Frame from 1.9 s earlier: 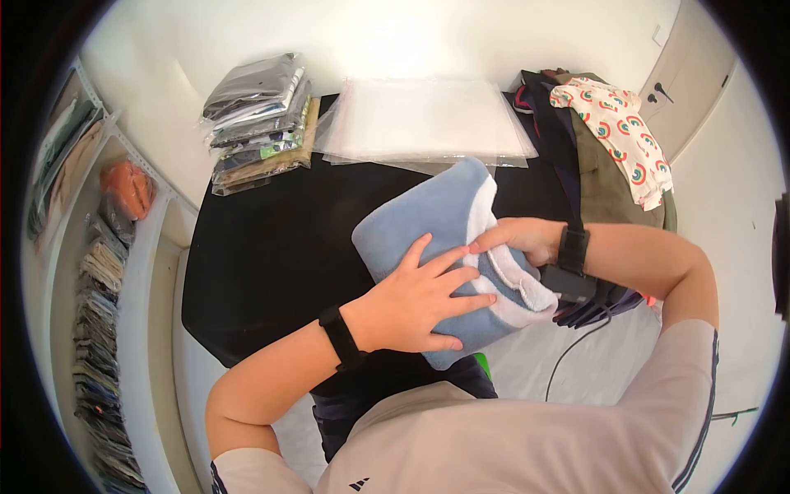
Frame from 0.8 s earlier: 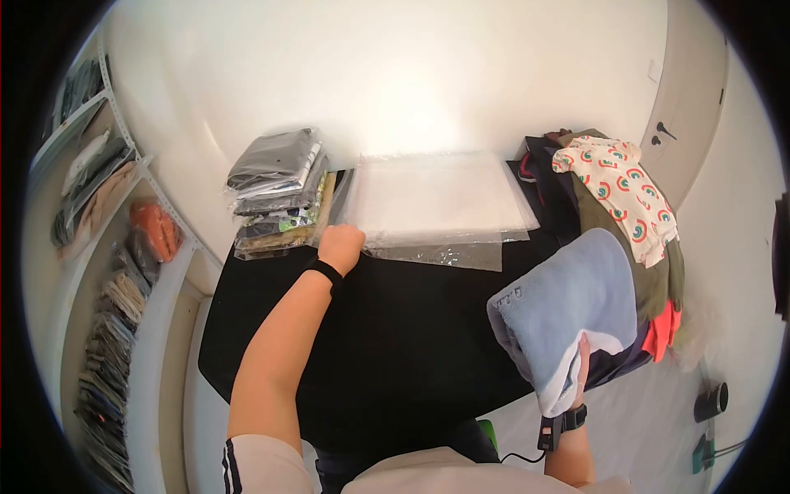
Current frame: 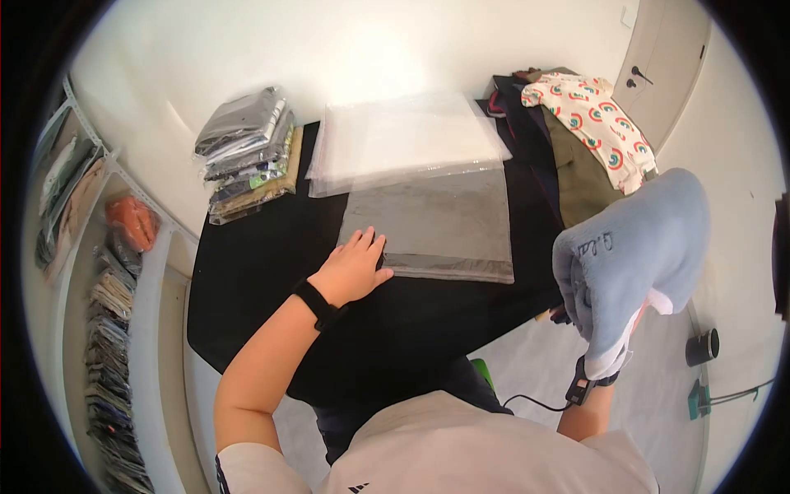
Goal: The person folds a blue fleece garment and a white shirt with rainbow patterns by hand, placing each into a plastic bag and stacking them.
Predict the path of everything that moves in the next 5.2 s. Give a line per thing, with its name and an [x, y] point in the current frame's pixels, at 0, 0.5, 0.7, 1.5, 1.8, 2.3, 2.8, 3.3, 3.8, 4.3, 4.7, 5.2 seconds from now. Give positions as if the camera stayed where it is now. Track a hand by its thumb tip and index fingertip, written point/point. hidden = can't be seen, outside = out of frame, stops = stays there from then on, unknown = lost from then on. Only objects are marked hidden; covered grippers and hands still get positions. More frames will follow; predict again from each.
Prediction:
blue fleece garment with white trim: [630, 253] [608, 258] [557, 280] [472, 287] [461, 275] [465, 250] [446, 244] [433, 259] [426, 253] [418, 254] [415, 240] [406, 248]
clear plastic bag: [427, 210] [411, 230] [401, 223] [377, 206] [372, 202] [370, 205] [362, 204] [344, 233] [336, 229] [356, 223] [367, 210] [355, 218]
left hand: [387, 268]/[383, 240] [399, 316]/[403, 290] [387, 302]/[395, 275] [389, 287]/[406, 238] [380, 284]/[402, 238] [378, 285]/[407, 242] [373, 286]/[368, 281] [388, 338]/[373, 340] [430, 302]/[403, 252] [298, 283]/[320, 260] [373, 307]/[405, 291] [396, 329]/[397, 302]
right hand: [641, 278]/[616, 255] [628, 277]/[605, 264] [590, 295]/[580, 300] [527, 283]/[510, 281] [496, 270]/[485, 276] [494, 254]/[473, 251] [482, 254]/[461, 247] [462, 268]/[452, 258] [443, 281]/[441, 259] [451, 268]/[429, 261] [455, 254]/[428, 245] [442, 261]/[419, 252]

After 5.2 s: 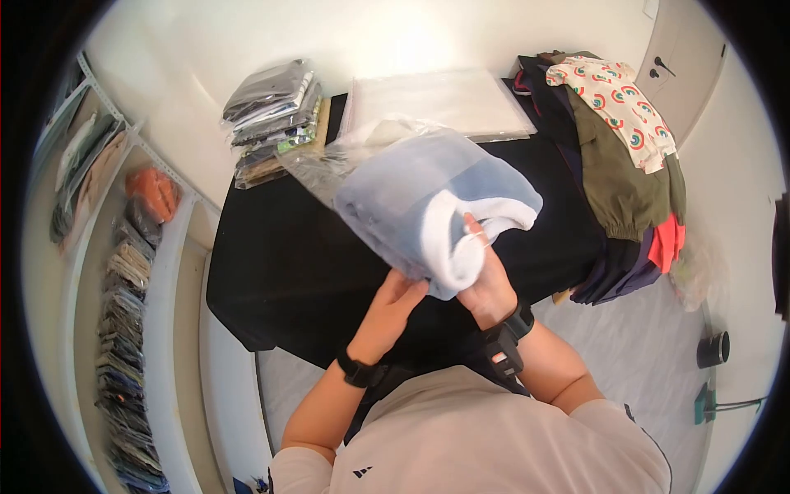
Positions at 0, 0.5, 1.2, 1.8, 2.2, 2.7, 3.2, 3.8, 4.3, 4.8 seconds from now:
blue fleece garment with white trim: [434, 204] [468, 192] [477, 165] [480, 170] [473, 172] [468, 175] [467, 173] [472, 183] [447, 189] [443, 186]
clear plastic bag: [385, 175] [460, 133] [487, 124] [454, 124] [422, 134] [452, 158] [441, 144] [457, 158] [442, 172] [443, 179]
left hand: [422, 284]/[423, 259] [428, 219]/[425, 160] [487, 217]/[510, 203] [376, 185]/[338, 166] [430, 222]/[436, 210] [502, 270]/[502, 215] [530, 288]/[535, 227] [460, 280]/[449, 273] [409, 215]/[428, 191] [420, 245]/[451, 236]
right hand: [470, 217]/[447, 209] [450, 246]/[462, 219] [491, 220]/[519, 202] [513, 206]/[499, 193] [504, 202]/[479, 196] [480, 224]/[481, 213] [497, 216]/[486, 206] [509, 203]/[483, 191] [488, 210]/[457, 192] [471, 206]/[447, 193]

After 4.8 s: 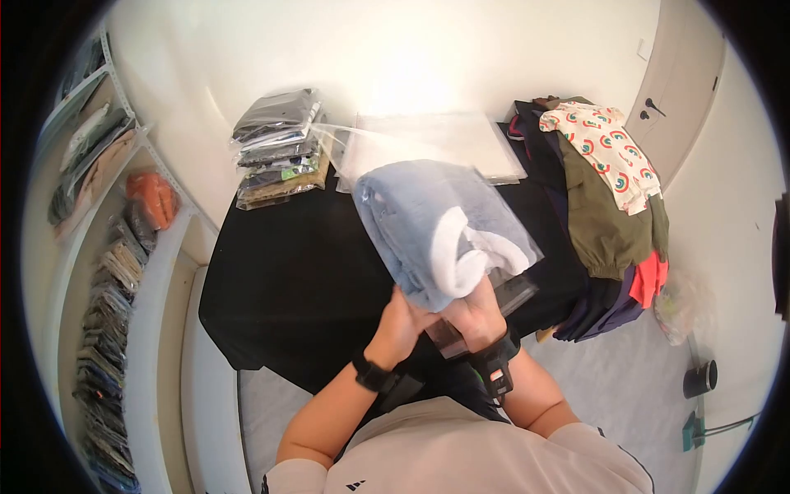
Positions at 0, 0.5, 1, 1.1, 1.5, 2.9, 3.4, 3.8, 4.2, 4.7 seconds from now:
blue fleece garment with white trim: [438, 226] [454, 220] [460, 209] [465, 199] [480, 197] [456, 215] [461, 197] [466, 201] [450, 206] [432, 236]
clear plastic bag: [438, 220] [458, 237] [467, 220] [469, 212] [483, 218] [465, 237] [474, 243] [478, 249] [467, 256] [438, 282]
left hand: [413, 279]/[442, 273] [457, 292]/[451, 255] [459, 298]/[484, 265] [469, 310]/[496, 277] [433, 314]/[427, 293] [471, 292]/[470, 289] [514, 336]/[516, 315] [445, 311]/[434, 330] [431, 324]/[425, 339] [316, 304]/[330, 340]
right hand: [462, 245]/[441, 233] [460, 256]/[457, 247] [470, 251]/[463, 243] [469, 243]/[470, 233] [499, 216]/[476, 206] [456, 279]/[464, 246] [473, 216]/[456, 206] [473, 215]/[463, 205] [464, 214]/[450, 207] [550, 384]/[523, 374]

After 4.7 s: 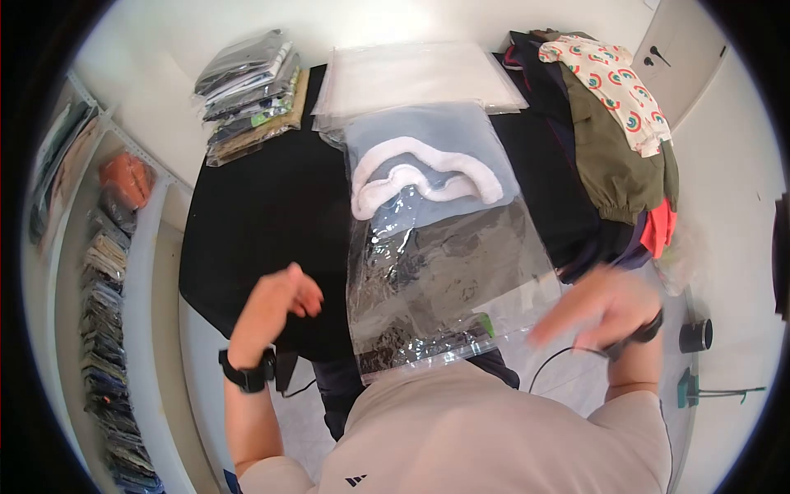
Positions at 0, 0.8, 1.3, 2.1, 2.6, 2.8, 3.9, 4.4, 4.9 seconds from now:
clear plastic bag: [438, 226] [441, 221] [441, 227] [443, 244] [446, 223] [449, 224] [450, 231] stops
left hand: [293, 263]/[316, 302] [387, 183]/[372, 192] [347, 233]/[314, 187] [404, 314]/[410, 301] [352, 211]/[352, 210] [397, 205]/[355, 194] [369, 190]/[377, 196] [353, 189]/[368, 195] [389, 262]/[388, 289]
right hand: [577, 352]/[545, 339] [496, 175]/[489, 172] [533, 192]/[537, 169] [411, 231]/[398, 185] [411, 169]/[402, 148] [420, 177]/[409, 145] [474, 212]/[459, 173] [483, 223]/[488, 181] [612, 242]/[596, 255]

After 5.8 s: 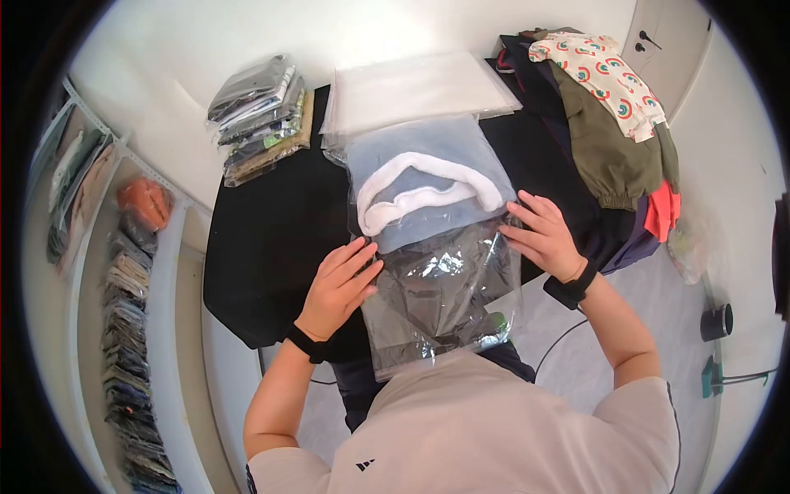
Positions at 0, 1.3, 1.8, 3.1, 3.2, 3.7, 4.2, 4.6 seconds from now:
blue fleece garment with white trim: [427, 183] [419, 194] [409, 195] [390, 182] [388, 181] [382, 167] [387, 167] [390, 171]
clear plastic bag: [434, 237] [429, 237] [412, 194] [390, 183] [390, 182] [387, 177] stops
left hand: [371, 291]/[377, 264] [342, 283]/[348, 273] [316, 224]/[332, 252] [391, 215]/[396, 163] [393, 220]/[394, 163] [393, 217]/[396, 172] [396, 225]/[399, 180] [389, 217]/[393, 169]
right hand: [516, 243]/[505, 229] [520, 257]/[519, 245] [510, 194]/[505, 215] [431, 190]/[413, 161] [432, 199]/[406, 165] [428, 195]/[408, 172] [430, 201]/[410, 177] [435, 187]/[420, 160]

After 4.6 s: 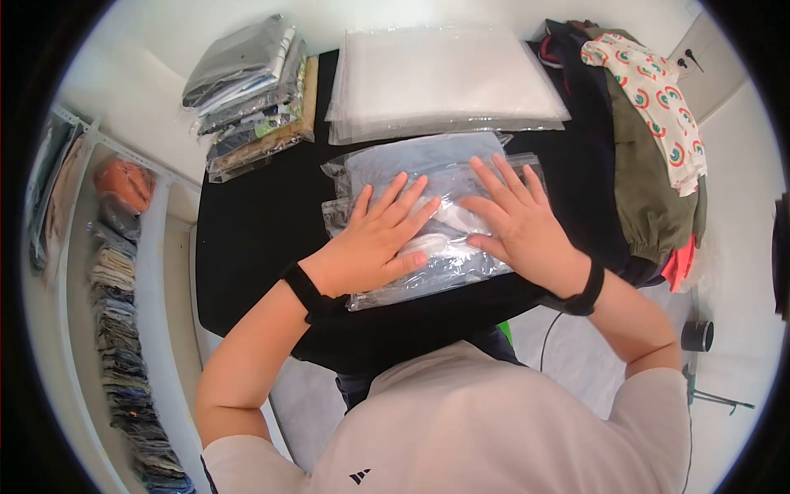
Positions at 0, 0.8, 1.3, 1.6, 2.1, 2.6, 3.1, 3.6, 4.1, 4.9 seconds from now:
blue fleece garment with white trim: [432, 216] [425, 197] [426, 202] [433, 208] [449, 216] [424, 169] [418, 167] [415, 200] [423, 198] outside
clear plastic bag: [432, 216] [422, 197] [425, 202] [431, 208] [449, 216] [424, 169] [413, 167] [413, 201] [420, 199] outside
left hand: [424, 268]/[432, 203] [411, 258]/[418, 200] [394, 249]/[407, 199] [369, 308]/[372, 228] [332, 238]/[332, 210] [344, 218]/[337, 151] [343, 193]/[339, 173] [315, 191]/[332, 212] [354, 196]/[373, 201] [149, 44]/[170, 38]
right hand: [481, 237]/[470, 204] [463, 245]/[454, 204] [473, 244]/[466, 196] [513, 274]/[493, 213] [551, 243]/[543, 181] [538, 199]/[511, 137] [488, 200]/[487, 164] [495, 187]/[483, 200] [497, 192]/[497, 198] [548, 182]/[534, 186]

